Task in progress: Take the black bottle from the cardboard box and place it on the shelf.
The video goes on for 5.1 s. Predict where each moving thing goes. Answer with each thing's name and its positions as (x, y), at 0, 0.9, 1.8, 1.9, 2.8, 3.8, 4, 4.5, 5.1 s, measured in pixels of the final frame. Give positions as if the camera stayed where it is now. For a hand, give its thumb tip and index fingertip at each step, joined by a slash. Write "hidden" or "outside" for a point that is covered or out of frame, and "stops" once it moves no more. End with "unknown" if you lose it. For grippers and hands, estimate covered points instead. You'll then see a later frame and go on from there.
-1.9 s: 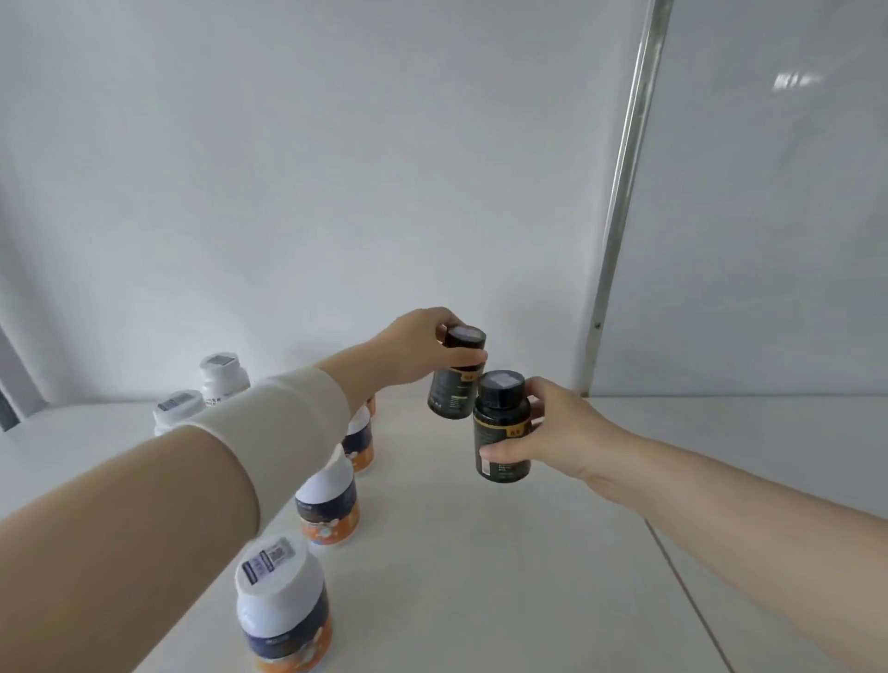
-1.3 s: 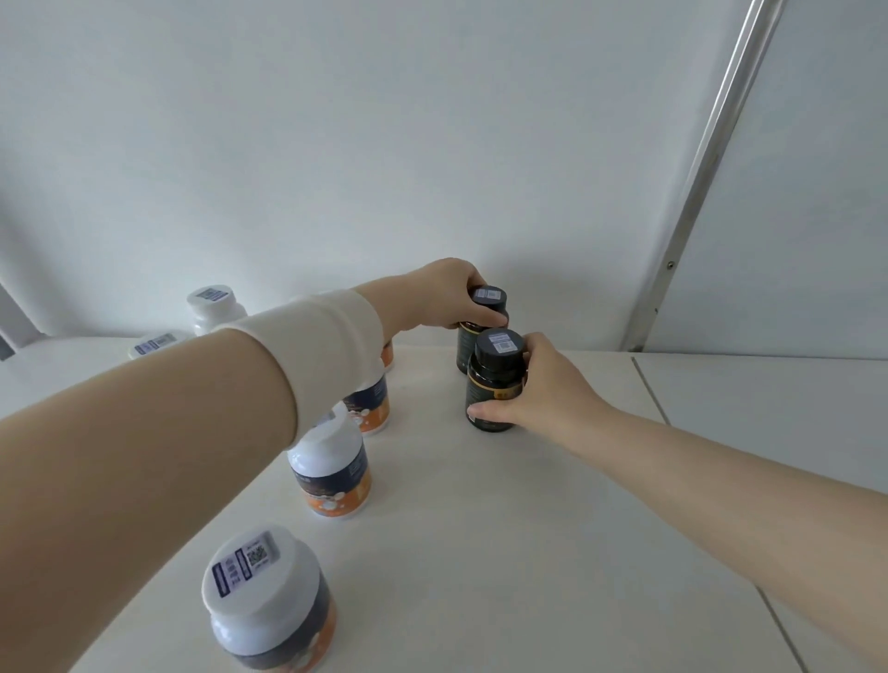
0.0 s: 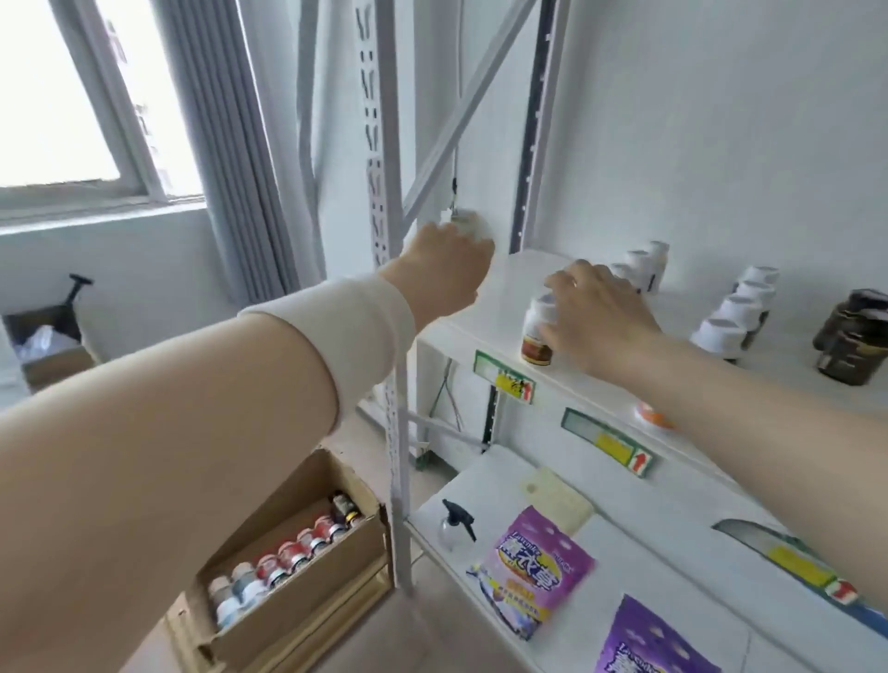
black bottle: (341, 508) (341, 508) (337, 510) (339, 512) (291, 534) (230, 404) (259, 368) (633, 371) outside
black bottle: (350, 508) (350, 508) hidden hidden (332, 512) (292, 420) (316, 406) (793, 500) outside
left hand: (472, 274)/(475, 234) (265, 475)/(260, 467) (339, 492)/(331, 509) (337, 490)/(330, 512) (283, 511)/(278, 527) (246, 378)/(249, 385) (278, 336)/(284, 346) (688, 304)/(696, 339) outside
right hand: (537, 315)/(550, 280) (308, 474)/(311, 461) (350, 503)/(345, 495) (339, 491)/(344, 494) (338, 514)/(323, 499) (276, 425)/(298, 417) (303, 414)/(324, 404) (753, 497)/(780, 456) outside

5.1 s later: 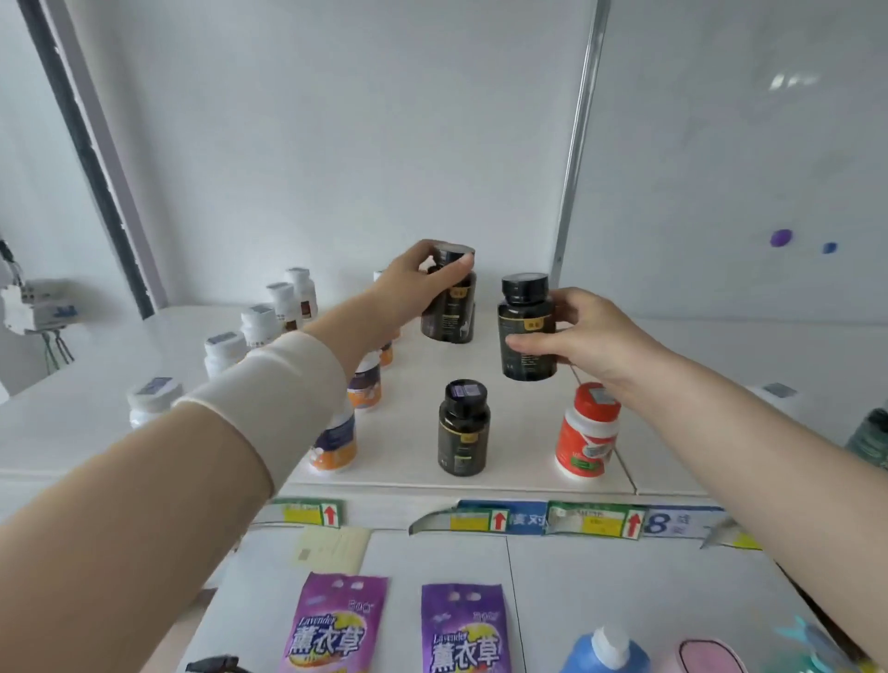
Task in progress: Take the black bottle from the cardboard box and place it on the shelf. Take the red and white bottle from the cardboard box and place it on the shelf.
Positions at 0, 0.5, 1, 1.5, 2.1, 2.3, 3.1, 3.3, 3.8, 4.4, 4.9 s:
black bottle: (448, 294) (461, 328) (462, 332) stops
black bottle: (527, 327) (473, 353) (465, 366) (471, 361) stops
left hand: (470, 254)/(464, 254) (481, 313)/(464, 311) (480, 328)/(470, 319) (409, 294)/(399, 264) outside outside outside outside outside outside outside
right hand: (502, 340)/(521, 298) (461, 375)/(471, 339) (453, 397)/(456, 350) (466, 303)/(484, 279) outside outside outside outside outside outside outside

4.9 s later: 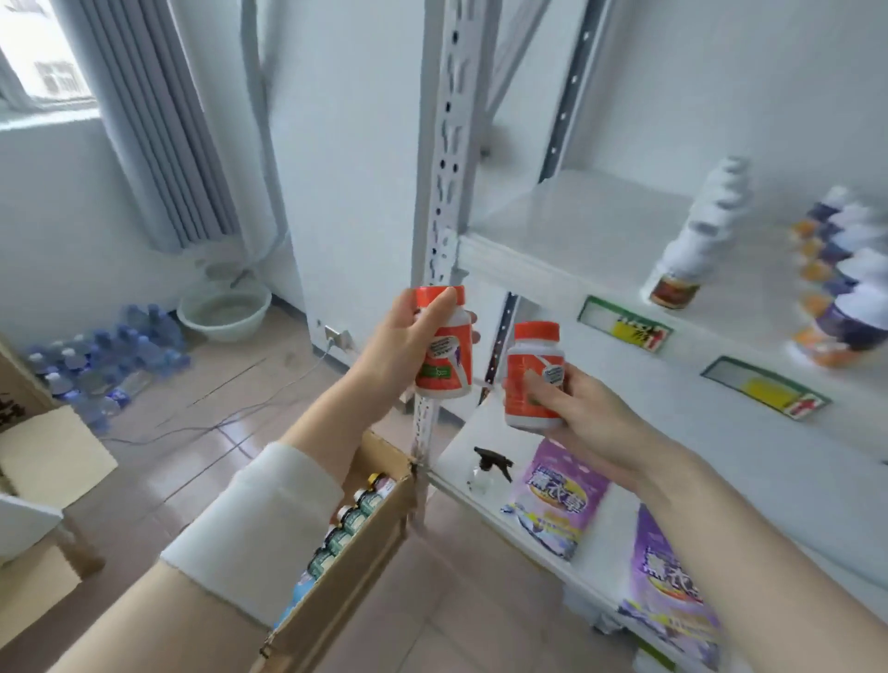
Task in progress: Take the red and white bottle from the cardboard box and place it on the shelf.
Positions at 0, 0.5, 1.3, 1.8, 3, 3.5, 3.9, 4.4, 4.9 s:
red and white bottle: (443, 341) outside outside outside outside stops
red and white bottle: (534, 375) outside outside outside outside stops
left hand: (451, 291)/(457, 296) outside outside outside (857, 249)/(849, 195) (272, 444)/(262, 413) (253, 497)/(244, 489) (284, 525)/(276, 525) (291, 515)/(285, 520)
right hand: (522, 376)/(503, 367) outside outside outside outside (366, 447)/(362, 409) (317, 470)/(313, 451) (314, 514)/(329, 506) (313, 519)/(323, 512)

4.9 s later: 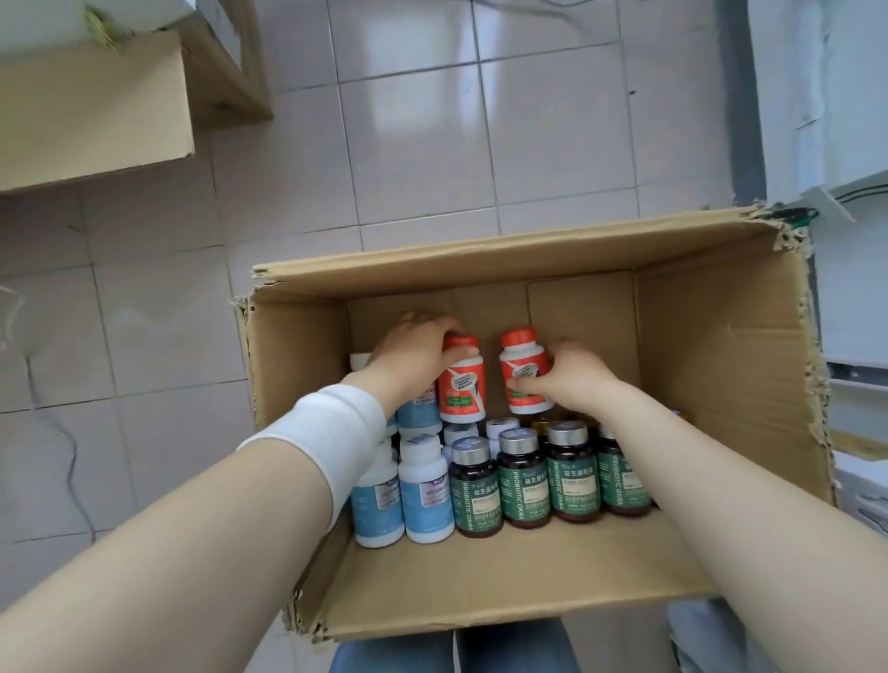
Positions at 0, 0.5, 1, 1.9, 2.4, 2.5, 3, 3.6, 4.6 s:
red and white bottle: (461, 379) (582, 415) hidden hidden hidden hidden hidden hidden hidden
red and white bottle: (526, 370) (697, 444) hidden hidden hidden hidden hidden hidden hidden
left hand: (476, 345)/(463, 327) (600, 308)/(581, 276) unknown
right hand: (504, 381)/(524, 366) (668, 478)/(692, 404) unknown

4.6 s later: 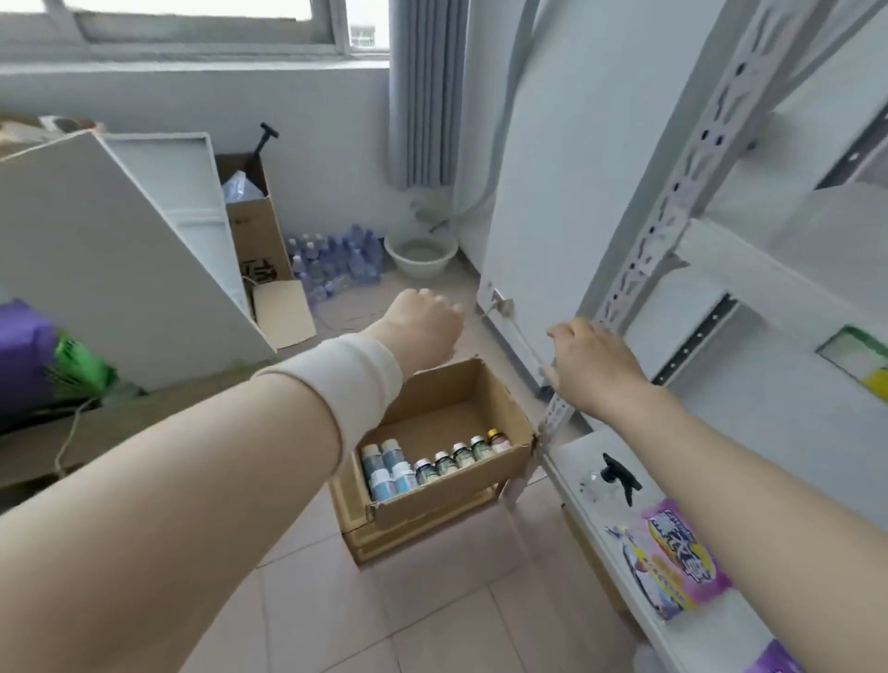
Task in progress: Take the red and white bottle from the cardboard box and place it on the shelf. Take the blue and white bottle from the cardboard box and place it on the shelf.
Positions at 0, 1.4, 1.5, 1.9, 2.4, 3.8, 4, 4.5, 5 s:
blue and white bottle: (382, 486) (382, 489) (380, 472) (392, 394) (468, 326) hidden hidden hidden hidden
blue and white bottle: (404, 479) (406, 487) (405, 476) (434, 416) (518, 378) hidden hidden hidden hidden
left hand: (454, 336)/(454, 313) (391, 469)/(385, 461) (391, 457)/(387, 447) (396, 382)/(397, 372) (480, 310)/(486, 305) unknown
right hand: (544, 355)/(554, 325) (402, 479)/(400, 460) (402, 471)/(400, 450) (427, 414)/(433, 402) (514, 374)/(519, 360) unknown

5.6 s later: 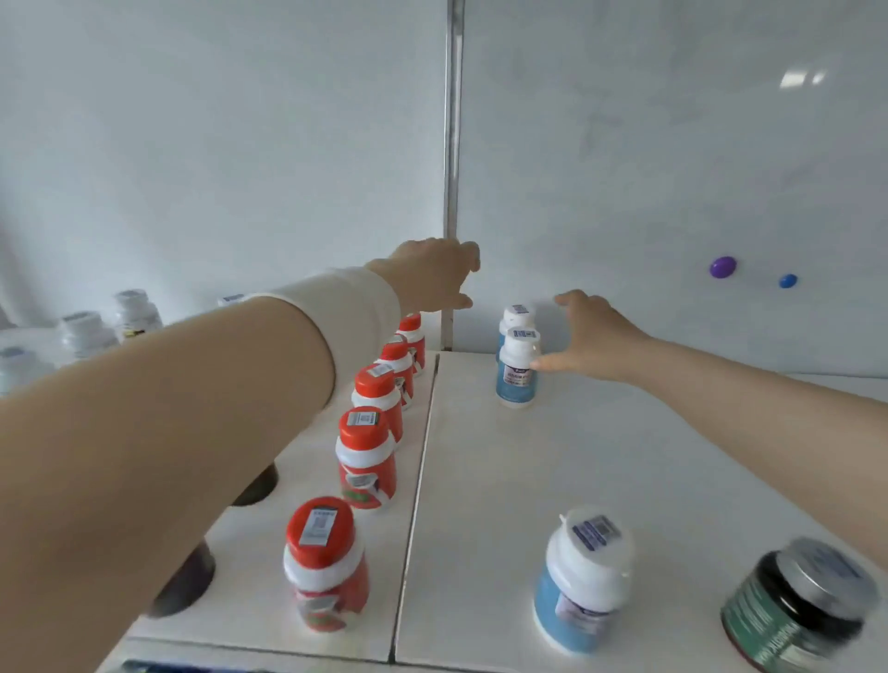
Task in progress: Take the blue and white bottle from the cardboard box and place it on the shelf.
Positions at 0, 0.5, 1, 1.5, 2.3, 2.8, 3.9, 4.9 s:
blue and white bottle: outside outside outside outside outside outside hidden (481, 390)
blue and white bottle: outside outside outside outside outside outside outside (592, 421)
left hand: (473, 294)/(473, 260) outside unknown
right hand: (522, 366)/(554, 300) (99, 444)/(134, 352) unknown

